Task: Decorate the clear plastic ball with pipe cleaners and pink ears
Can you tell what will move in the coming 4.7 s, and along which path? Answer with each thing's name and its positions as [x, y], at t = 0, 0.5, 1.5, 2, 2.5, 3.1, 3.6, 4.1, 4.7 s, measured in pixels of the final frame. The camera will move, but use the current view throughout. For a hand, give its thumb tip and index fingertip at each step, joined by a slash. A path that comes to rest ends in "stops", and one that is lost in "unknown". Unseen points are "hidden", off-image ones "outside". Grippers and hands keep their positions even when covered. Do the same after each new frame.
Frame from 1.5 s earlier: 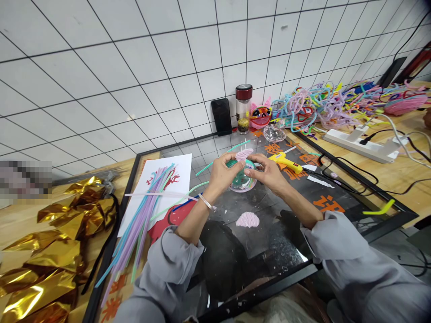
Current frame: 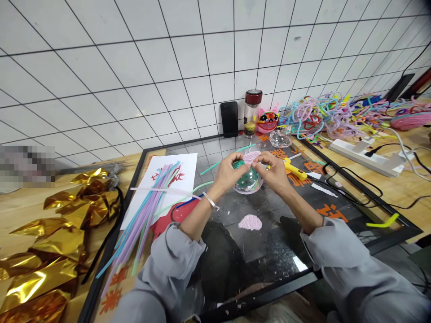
right hand: [251, 163]/[253, 166] [251, 163]/[253, 166] [261, 161]/[256, 160] [259, 166]/[252, 166] [262, 169]/[253, 171] [260, 170]/[253, 175] [261, 171]/[256, 177] [262, 172]/[252, 175] [259, 167]/[255, 166]

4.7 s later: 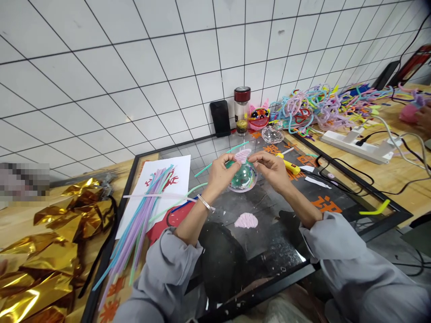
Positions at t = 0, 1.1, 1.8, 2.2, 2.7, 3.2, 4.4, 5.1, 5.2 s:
right hand: [251, 164]/[248, 164] [244, 163]/[247, 166] [245, 164]/[248, 164] [246, 164]/[248, 162] [245, 164]/[247, 161] [245, 166]/[245, 162] [245, 191]/[241, 158] stops

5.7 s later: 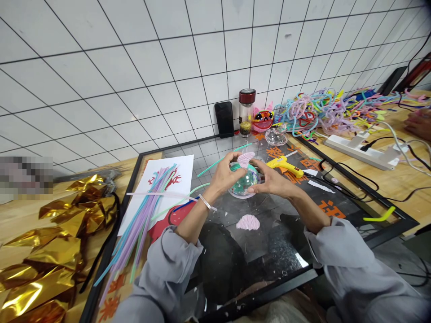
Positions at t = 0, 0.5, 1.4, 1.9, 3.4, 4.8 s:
pink pipe cleaner ear: [249, 223] [249, 223] [248, 222] [246, 222] [253, 180] [254, 188]
left hand: [244, 171]/[245, 158] [245, 172]/[246, 157] [221, 149]/[215, 136] [246, 180]/[251, 179] [267, 188]/[258, 193] [265, 196]/[255, 195]
right hand: [246, 192]/[243, 158] [247, 192]/[243, 158] [254, 221]/[254, 217] [249, 225]/[252, 225] [260, 195]/[264, 201] [264, 197]/[260, 209]

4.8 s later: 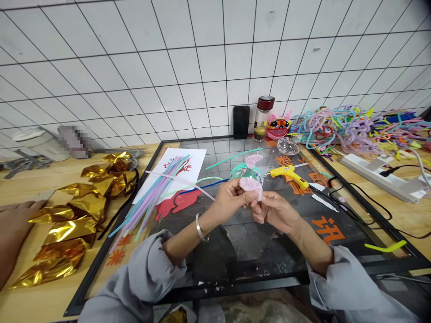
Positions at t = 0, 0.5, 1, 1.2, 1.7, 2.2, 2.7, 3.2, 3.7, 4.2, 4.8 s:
pink pipe cleaner ear: [251, 186] [244, 182] [223, 158] [227, 159] [229, 160] [228, 160] [228, 160] [242, 168] [248, 178] [258, 188] [256, 184]
left hand: [260, 194]/[253, 194] [255, 190]/[249, 191] [232, 163]/[228, 164] [234, 165]/[232, 163] [235, 167]/[234, 166] [236, 167]/[234, 165] [236, 167]/[233, 166] [254, 178]/[246, 178] [262, 187]/[253, 186] [265, 197]/[257, 197] [253, 182]/[252, 185]
right hand: [260, 196]/[255, 207] [252, 194]/[252, 207] [266, 169]/[261, 173] [265, 170]/[261, 171] [266, 174]/[262, 174] [267, 174]/[263, 174] [269, 173]/[265, 174] [288, 175]/[296, 174] [282, 177]/[293, 176] [267, 182]/[261, 175] [252, 182]/[255, 187]

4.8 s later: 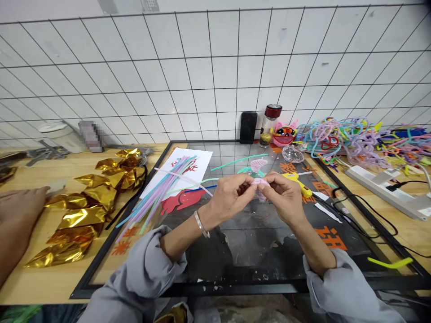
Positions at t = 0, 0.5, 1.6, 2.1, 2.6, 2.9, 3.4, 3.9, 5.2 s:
pink pipe cleaner ear: [260, 187] [260, 189] [258, 190] [254, 189] [254, 192] stops
left hand: [257, 185]/[256, 188] [255, 183]/[256, 190] [259, 184]/[257, 184] [257, 184]/[255, 191] [258, 186]/[253, 197] [260, 187]/[254, 196] [259, 188]/[255, 194] stops
right hand: [257, 185]/[259, 190] [261, 186]/[257, 190] [259, 184]/[257, 185] [262, 185]/[256, 185] [264, 187]/[257, 191] [265, 186]/[259, 192] [262, 183]/[263, 195] [262, 188]/[259, 198] [261, 188]/[262, 201]

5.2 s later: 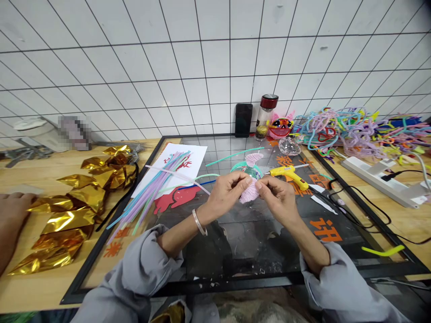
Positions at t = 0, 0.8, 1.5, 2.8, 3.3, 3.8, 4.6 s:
pink pipe cleaner ear: [250, 190] [240, 170] [246, 189] [245, 189] [245, 189] [244, 182] [225, 153]
yellow hot glue gun: [289, 175] [289, 175] [289, 175] [289, 175] [289, 175] [281, 172] [294, 164]
left hand: [254, 181]/[252, 188] [249, 171]/[241, 163] [260, 194]/[251, 199] [264, 197]/[254, 203] [264, 197]/[253, 203] [260, 188]/[251, 195] [234, 156]/[226, 159]
right hand: [256, 184]/[258, 197] [284, 167]/[282, 170] [256, 197]/[256, 208] [256, 196]/[257, 208] [256, 196]/[257, 207] [283, 171]/[283, 175] [291, 169]/[298, 171]

